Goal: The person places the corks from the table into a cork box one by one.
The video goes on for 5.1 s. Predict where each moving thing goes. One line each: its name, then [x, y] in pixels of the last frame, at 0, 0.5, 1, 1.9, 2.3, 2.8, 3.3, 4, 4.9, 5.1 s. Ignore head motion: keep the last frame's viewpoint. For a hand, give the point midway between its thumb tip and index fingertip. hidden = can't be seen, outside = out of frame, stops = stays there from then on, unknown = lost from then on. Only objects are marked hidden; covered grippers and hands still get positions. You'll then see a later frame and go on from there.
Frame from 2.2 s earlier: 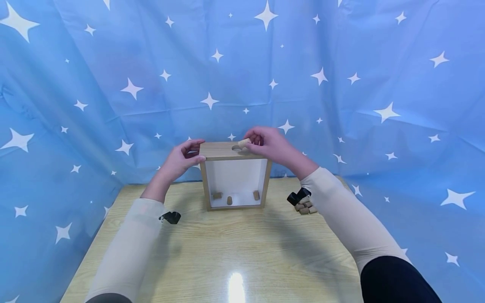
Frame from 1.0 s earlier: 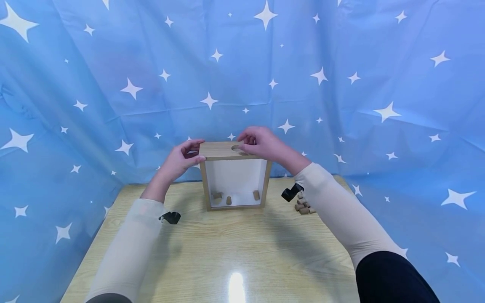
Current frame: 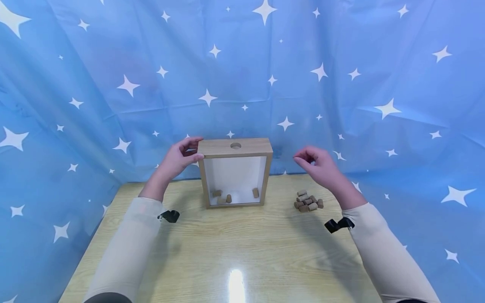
pale cork: [313, 206] [313, 206] [313, 206] [313, 206] [312, 206] [313, 206] [311, 196] [302, 180] [287, 155] [283, 150]
right hand: [300, 160] [311, 179] [314, 194] [317, 208] [316, 208] [318, 208] [316, 197] [305, 180] [293, 157] [289, 151]

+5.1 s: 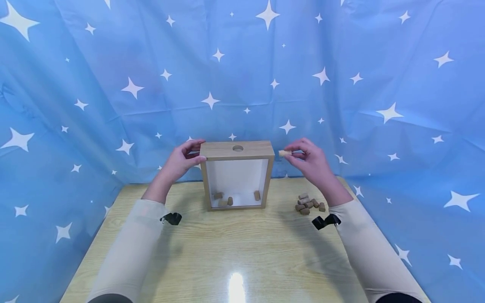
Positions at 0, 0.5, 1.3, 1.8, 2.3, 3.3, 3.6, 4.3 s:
pale cork: [285, 153] [265, 144] [240, 145] [237, 147] [251, 193] stops
right hand: [291, 154] [273, 145] [248, 143] [244, 146] [246, 146] [303, 177] [307, 190] [311, 208]

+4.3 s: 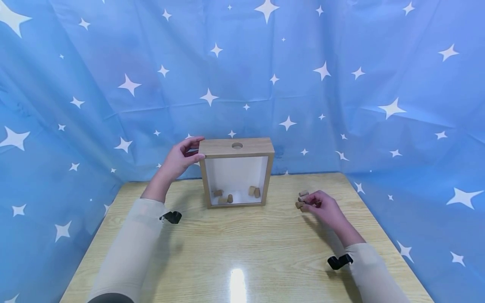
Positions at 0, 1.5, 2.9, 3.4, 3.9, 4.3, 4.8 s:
brown cork: [305, 209] [306, 210] [292, 188] [286, 177] [285, 161] [275, 148] [254, 142]
right hand: [311, 205] [311, 213] [295, 189] [292, 177] [292, 160] [282, 146] [260, 139]

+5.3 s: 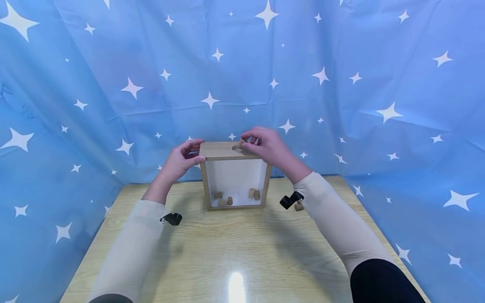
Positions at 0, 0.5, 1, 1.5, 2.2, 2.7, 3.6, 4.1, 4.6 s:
brown cork: [242, 144] [236, 147] [246, 199] stops
right hand: [247, 142] [242, 146] [246, 144] [279, 149] [300, 168] [312, 188] [326, 202] [325, 205] [328, 199]

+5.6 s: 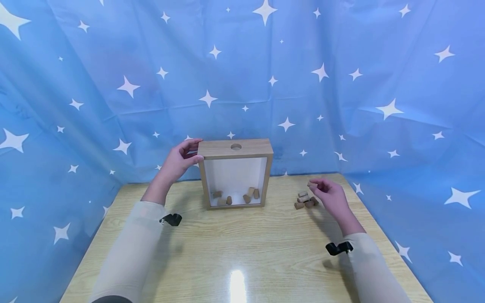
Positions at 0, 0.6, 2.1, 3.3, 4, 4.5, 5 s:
brown cork: [312, 185] [303, 170] [261, 145] [241, 141] [214, 198] stops
right hand: [316, 185] [306, 170] [264, 140] [244, 143] [241, 144] [260, 143] [296, 156]

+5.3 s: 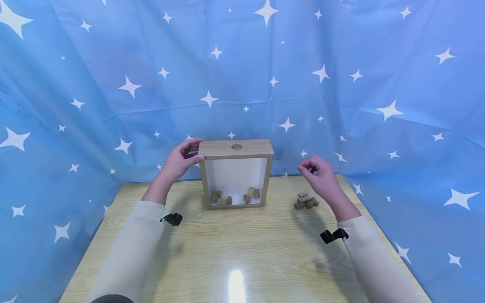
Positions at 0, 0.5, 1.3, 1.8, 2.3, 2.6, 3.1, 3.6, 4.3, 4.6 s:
brown cork: [299, 206] [299, 206] [299, 206] [298, 205] [299, 204] [299, 200] [300, 196] [298, 187] [296, 174] [295, 166]
right hand: [304, 168] [307, 186] [303, 204] [303, 206] [303, 203] [303, 200] [302, 195] [301, 186] [299, 174] [298, 167]

